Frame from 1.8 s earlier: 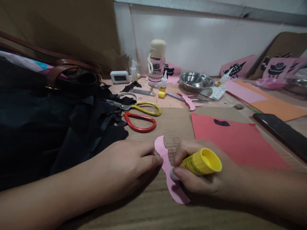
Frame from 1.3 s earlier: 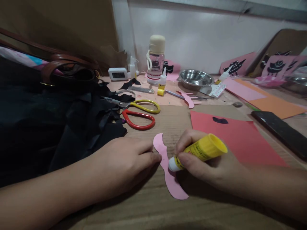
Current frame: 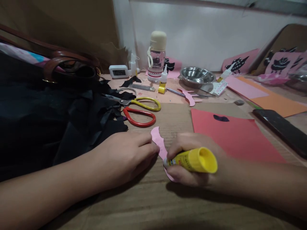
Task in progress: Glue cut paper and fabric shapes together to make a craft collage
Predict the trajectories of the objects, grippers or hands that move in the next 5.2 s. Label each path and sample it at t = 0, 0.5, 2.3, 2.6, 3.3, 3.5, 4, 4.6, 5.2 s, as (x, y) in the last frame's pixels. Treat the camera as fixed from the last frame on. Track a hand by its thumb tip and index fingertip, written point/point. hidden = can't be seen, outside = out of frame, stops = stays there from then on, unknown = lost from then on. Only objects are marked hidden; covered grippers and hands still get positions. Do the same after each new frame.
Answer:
yellow glue stick: (191, 160) (194, 185) (200, 170) (194, 163) (205, 150) (190, 163) (196, 168) (222, 157) (225, 198)
wavy pink paper cutout: (163, 154) (164, 156) (165, 155) (164, 155) (164, 155) (163, 153) (164, 153) (165, 155) (162, 146)
left hand: (153, 153)/(152, 158) (155, 153)/(153, 155) (158, 167)/(157, 168) (158, 168)/(157, 169) (157, 164)/(154, 168) (157, 166)/(157, 168) (157, 165)/(156, 169) (156, 165)/(154, 170) (156, 156)/(156, 155)
right hand: (162, 169)/(171, 165) (161, 197)/(173, 185) (174, 181)/(194, 185) (165, 170)/(174, 168) (174, 160)/(184, 162) (164, 181)/(175, 176) (168, 184)/(178, 178) (179, 173)/(194, 175) (194, 222)/(224, 214)

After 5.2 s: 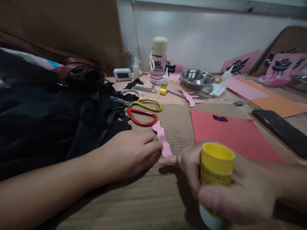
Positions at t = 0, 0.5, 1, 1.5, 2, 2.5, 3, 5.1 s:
yellow glue stick: (215, 182) (228, 189) (201, 123) (194, 131) (192, 141) (183, 138) (183, 131) hidden
wavy pink paper cutout: (163, 142) (164, 141) (170, 143) (163, 143) (164, 144) (163, 144) (163, 145) hidden
left hand: (158, 152)/(158, 152) (157, 150)/(160, 150) (155, 150)/(168, 150) (157, 154)/(161, 152) (159, 156)/(160, 156) (159, 161)/(161, 161) (165, 174)/(174, 168) unknown

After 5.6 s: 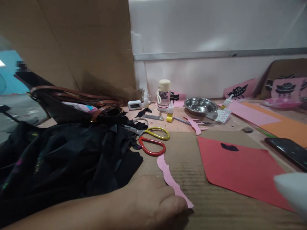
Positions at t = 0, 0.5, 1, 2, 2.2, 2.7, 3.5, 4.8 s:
yellow glue stick: hidden hidden (194, 168) (192, 179) (193, 177) (209, 196) (198, 192) (194, 174)
wavy pink paper cutout: (171, 182) (172, 186) (173, 178) (168, 175) (169, 176) (169, 176) stops
left hand: (178, 216)/(183, 208) (178, 217)/(185, 215) (174, 209)/(188, 210) (169, 207)/(181, 202) (169, 207)/(184, 202) unknown

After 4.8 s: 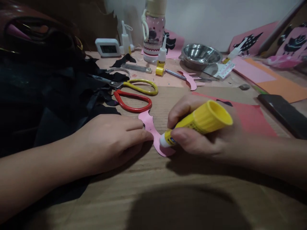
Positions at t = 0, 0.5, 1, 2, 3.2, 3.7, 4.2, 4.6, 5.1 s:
yellow glue stick: (195, 124) (187, 133) (194, 143) (180, 150) (182, 144) (187, 145) (181, 135) (179, 143) (182, 136)
left hand: (145, 139)/(148, 140) (150, 144)/(146, 149) (148, 144)/(151, 147) (145, 144)/(150, 149) (145, 144)/(153, 147) (145, 141)/(149, 146) stops
right hand: (160, 132)/(173, 135) (153, 148)/(168, 143) (166, 149)/(188, 155) (150, 172)/(162, 158) (154, 161)/(169, 155) (161, 150)/(182, 153) (155, 149)/(165, 142) (153, 162)/(162, 152) (159, 147)/(167, 141)

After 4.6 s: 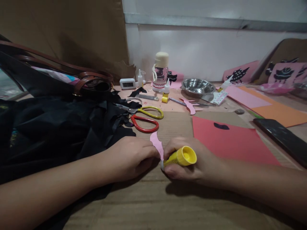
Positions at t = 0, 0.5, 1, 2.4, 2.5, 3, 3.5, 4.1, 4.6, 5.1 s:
yellow glue stick: (178, 158) (180, 152) (190, 179) (197, 160) (191, 169) (204, 97) (197, 82) (191, 94) (195, 94) (196, 93)
left hand: (152, 158)/(156, 162) (153, 157)/(156, 162) (153, 157)/(157, 161) (153, 157)/(157, 161) (154, 158)/(159, 162) (155, 154)/(162, 163) unknown
right hand: (160, 170)/(166, 165) (164, 159)/(170, 156) (168, 194)/(180, 184) (176, 177)/(189, 173) (172, 182)/(185, 176) (202, 99)/(196, 97) (190, 70)/(186, 88) (188, 80)/(183, 96) (194, 77)/(186, 96) (193, 79)/(187, 94)

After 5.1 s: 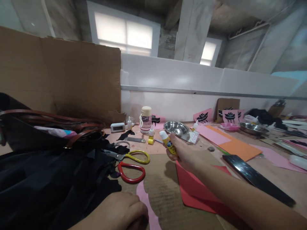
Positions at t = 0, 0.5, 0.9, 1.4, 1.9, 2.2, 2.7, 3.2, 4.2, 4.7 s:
yellow glue stick: (169, 144) (162, 149) (163, 150) (164, 147) (161, 140) (158, 140) (157, 139) (156, 139) (160, 132) (158, 133)
wavy pink paper cutout: (148, 206) (151, 214) (150, 214) (150, 213) (150, 211) (150, 214) (150, 213) (150, 214) (150, 210) (149, 211)
left hand: (142, 214)/(144, 223) (141, 220)/(142, 220) (140, 217)/(142, 223) (140, 217)/(145, 222) (140, 216)/(145, 225) (140, 215)/(143, 226) (142, 214)/(142, 226) stops
right hand: (165, 134)/(164, 141) (159, 140)/(160, 146) (160, 139)/(160, 146) (160, 139)/(160, 147) (158, 137)/(157, 138) (155, 137)/(156, 134) (157, 133)/(158, 129) (149, 144)/(150, 139) (153, 131)/(154, 129) (152, 132)/(152, 131)

